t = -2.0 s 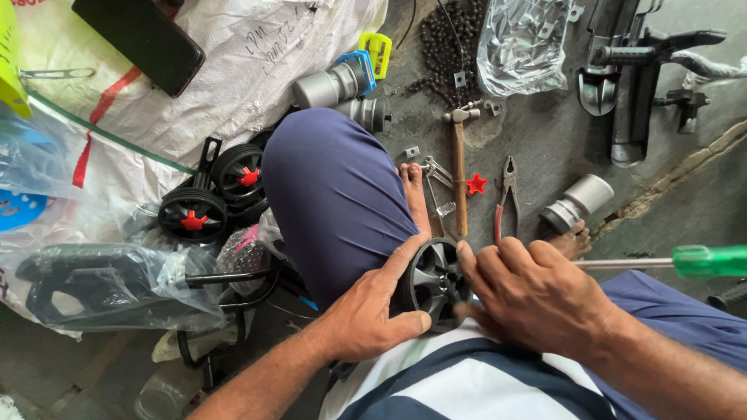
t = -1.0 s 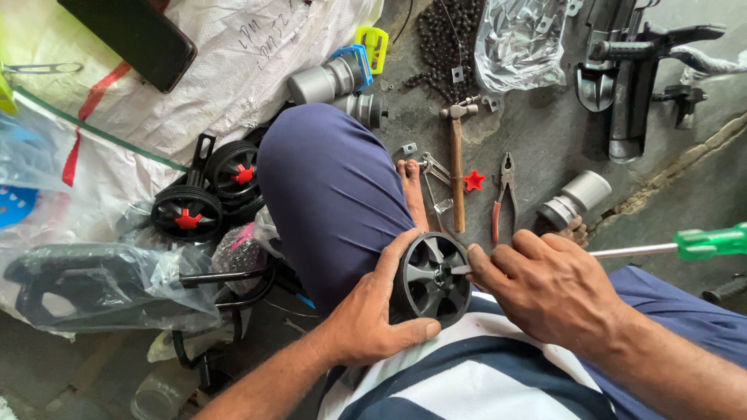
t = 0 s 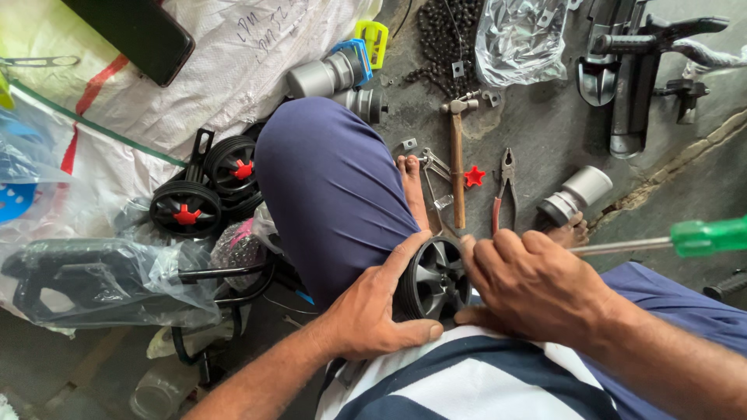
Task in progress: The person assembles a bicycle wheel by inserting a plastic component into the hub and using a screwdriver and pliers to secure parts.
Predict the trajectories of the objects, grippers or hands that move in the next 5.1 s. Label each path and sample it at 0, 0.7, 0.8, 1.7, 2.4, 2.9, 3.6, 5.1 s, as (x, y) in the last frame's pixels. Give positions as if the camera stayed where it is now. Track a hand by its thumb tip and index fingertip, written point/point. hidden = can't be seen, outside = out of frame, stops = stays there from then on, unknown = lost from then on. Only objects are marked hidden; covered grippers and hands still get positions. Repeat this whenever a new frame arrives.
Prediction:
green-handled screwdriver: (622, 246) (612, 257) (610, 258) (611, 280) (613, 279) (604, 280) (594, 288) (607, 276)
left hand: (438, 333)/(424, 229) (435, 328)/(417, 224) (438, 330)/(417, 224) (437, 331)/(420, 226) (438, 332)/(423, 227) (439, 329)/(419, 224) (437, 328)/(421, 224) (438, 328)/(407, 225)
right hand: (469, 304)/(470, 239) (496, 282)/(463, 235) (495, 280)/(462, 235) (500, 288)/(466, 239) (497, 283)/(467, 239) (498, 290)/(468, 241) (495, 290)/(468, 242) (473, 260)/(466, 227)

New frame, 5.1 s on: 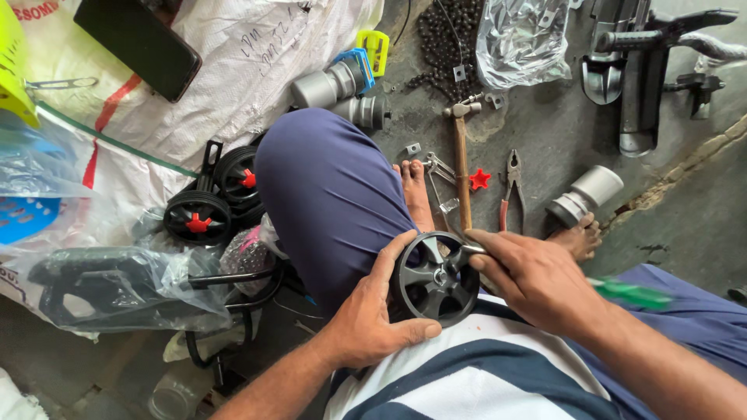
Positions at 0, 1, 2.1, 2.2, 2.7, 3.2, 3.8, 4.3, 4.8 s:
black plastic training wheel with bracket: (435, 278) (431, 249) (429, 196) (446, 174) (461, 154) (476, 154) (494, 168) (486, 172) (493, 177)
green-handled screwdriver: (578, 280) hidden (518, 247) (498, 270) (512, 291) stops
red-handled pliers: (512, 191) (512, 191) (512, 191) (512, 191) (523, 200) (577, 190) outside outside outside
left hand: (438, 333)/(409, 232) (410, 286)/(419, 248) (427, 251)/(426, 198) (441, 216)/(449, 188) (463, 203)/(461, 162) (482, 206)/(474, 173) (496, 220)/(487, 180) (506, 237)/(485, 184) (513, 246)/(492, 182)
right hand: (475, 266)/(468, 233) (447, 269)/(436, 243) (504, 160)/(495, 177) (489, 182)/(485, 196) (496, 216)/(524, 199) (544, 226)/(542, 203) (648, 264)/(623, 194) (672, 247)/(628, 172) (683, 254)/(646, 183)

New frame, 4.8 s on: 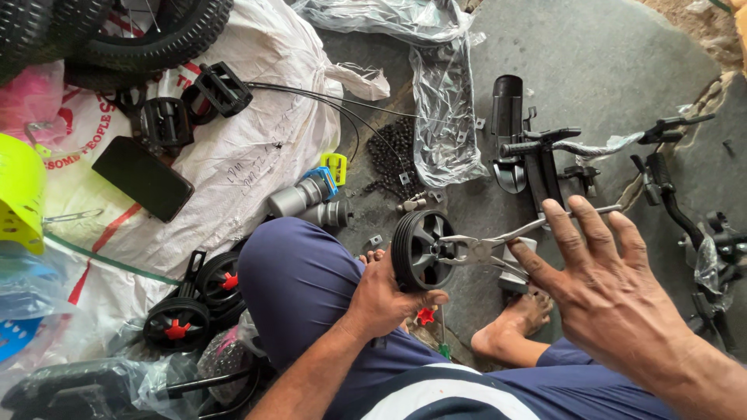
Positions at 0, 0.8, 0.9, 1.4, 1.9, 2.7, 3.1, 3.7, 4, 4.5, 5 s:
black plastic training wheel with bracket: (424, 251) (424, 250) (423, 250) (427, 256) (436, 263) (432, 266) (434, 267) (431, 266) (433, 267) (427, 265) (429, 272)
red-handled pliers: (508, 249) (498, 248) (498, 247) (507, 251) (523, 260) (530, 258) (529, 256) (529, 261) (544, 247) (554, 275) (537, 292)
left hand: (448, 301)/(425, 255) (452, 301)/(422, 252) (451, 299)/(420, 251) (453, 305)/(417, 250) (450, 314)/(440, 267) (446, 316)/(435, 271) (426, 289)/(434, 278) (439, 314)/(433, 271) (443, 311)/(433, 260) (438, 318)/(434, 277) (433, 324)/(425, 263)
right hand: (564, 287)/(522, 240) (550, 292)/(514, 236) (553, 291)/(516, 238) (542, 285)/(528, 243) (559, 275)/(533, 236) (568, 293)/(529, 236) (574, 293)/(526, 236) (565, 289)/(533, 237) (549, 307)/(493, 254) (577, 321)/(560, 275) (547, 353)/(542, 329)

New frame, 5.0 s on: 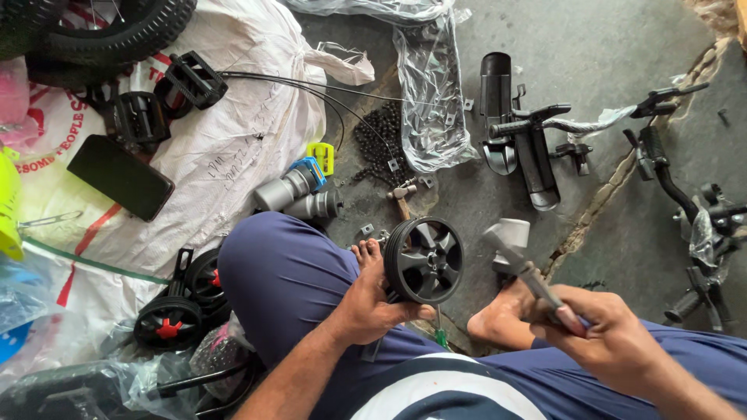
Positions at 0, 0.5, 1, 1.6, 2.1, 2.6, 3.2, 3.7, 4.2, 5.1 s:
black plastic training wheel with bracket: (424, 260) (429, 259) (431, 262) (434, 263) (428, 256) (434, 261) (436, 265) (436, 270) (433, 264) (429, 264)
red-handled pliers: (535, 283) (515, 253) (509, 252) (521, 263) (518, 249) (508, 251) (507, 252) (514, 261) stops
left hand: (430, 313)/(420, 251) (440, 312)/(432, 258) (443, 312)/(428, 251) (442, 310)/(427, 248) (438, 306)/(430, 251) (446, 316)/(436, 258) (444, 320)/(429, 248) (440, 327)/(437, 276) (443, 315)/(429, 250) (435, 318)/(433, 270)
right hand: (546, 335)/(541, 311) (572, 290)/(524, 232) (549, 296)/(514, 233) (563, 295)/(564, 271) (562, 280)/(523, 221) (551, 291)/(515, 228) (557, 288)/(522, 231) (562, 282)/(539, 236) (552, 301)/(542, 257) (563, 290)/(546, 262)

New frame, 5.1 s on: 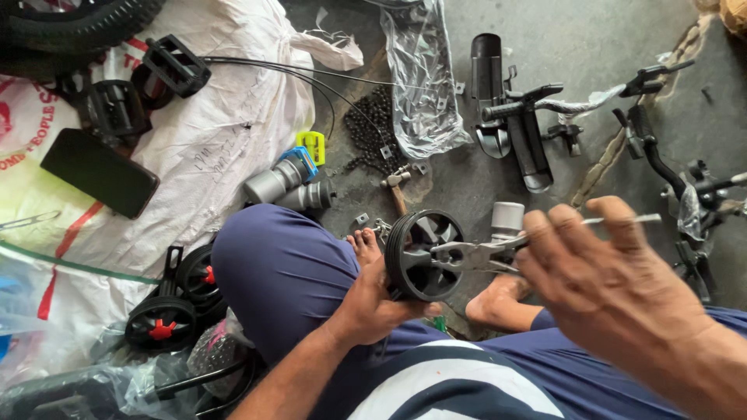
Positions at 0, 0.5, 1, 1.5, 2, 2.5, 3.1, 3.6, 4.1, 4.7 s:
red-handled pliers: (508, 251) (504, 281) (501, 291) (500, 290) (520, 316) (527, 265) (510, 231) (501, 239) stops
left hand: (432, 311)/(428, 262) (428, 302)/(423, 252) (443, 304)/(427, 263) (448, 304)/(428, 266) (434, 298)/(426, 252) (421, 286)/(422, 245) (433, 285)/(426, 244) (433, 290)/(421, 243) (425, 287)/(429, 250) (435, 292)/(428, 252)
right hand: (560, 278)/(542, 251) (525, 323)/(522, 303) (519, 331)/(533, 321) (508, 327)/(529, 314) (533, 341)/(494, 319) (552, 312)/(525, 266) (554, 275)/(517, 215) (531, 267)/(516, 213) (526, 272)/(528, 217) (539, 271)/(522, 211)

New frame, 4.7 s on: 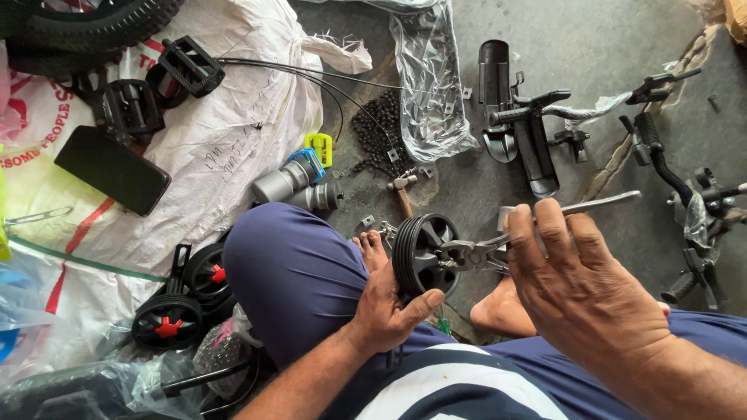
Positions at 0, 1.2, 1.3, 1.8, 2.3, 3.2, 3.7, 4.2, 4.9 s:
black plastic training wheel with bracket: (425, 257) (423, 243) (418, 223) (378, 151) (383, 157) (484, 230) (478, 215) (476, 211) (489, 221)
red-handled pliers: (504, 249) (505, 229) (476, 246) (457, 249) (471, 271) (471, 271) (471, 271) (471, 271) hidden
red star-shaped hub cap: (421, 296) (421, 296) (421, 296) (421, 296) (444, 279) (517, 224) (505, 211) (502, 206) (511, 216)
left hand: (440, 297)/(432, 258) (415, 271)/(413, 234) (413, 257)/(410, 215) (376, 181)/(364, 155) (336, 171)/(360, 175) (461, 193)/(460, 211) (473, 207)/(461, 194) (476, 215)/(460, 191) (498, 241)/(480, 201)
right hand: (543, 277)/(526, 218) (508, 261)/(529, 249) (467, 259)/(485, 263) (438, 256)/(449, 250) (420, 312)/(412, 304) (506, 239)/(507, 220) (490, 240)/(500, 214) (491, 237)/(500, 212) (504, 240)/(528, 182)

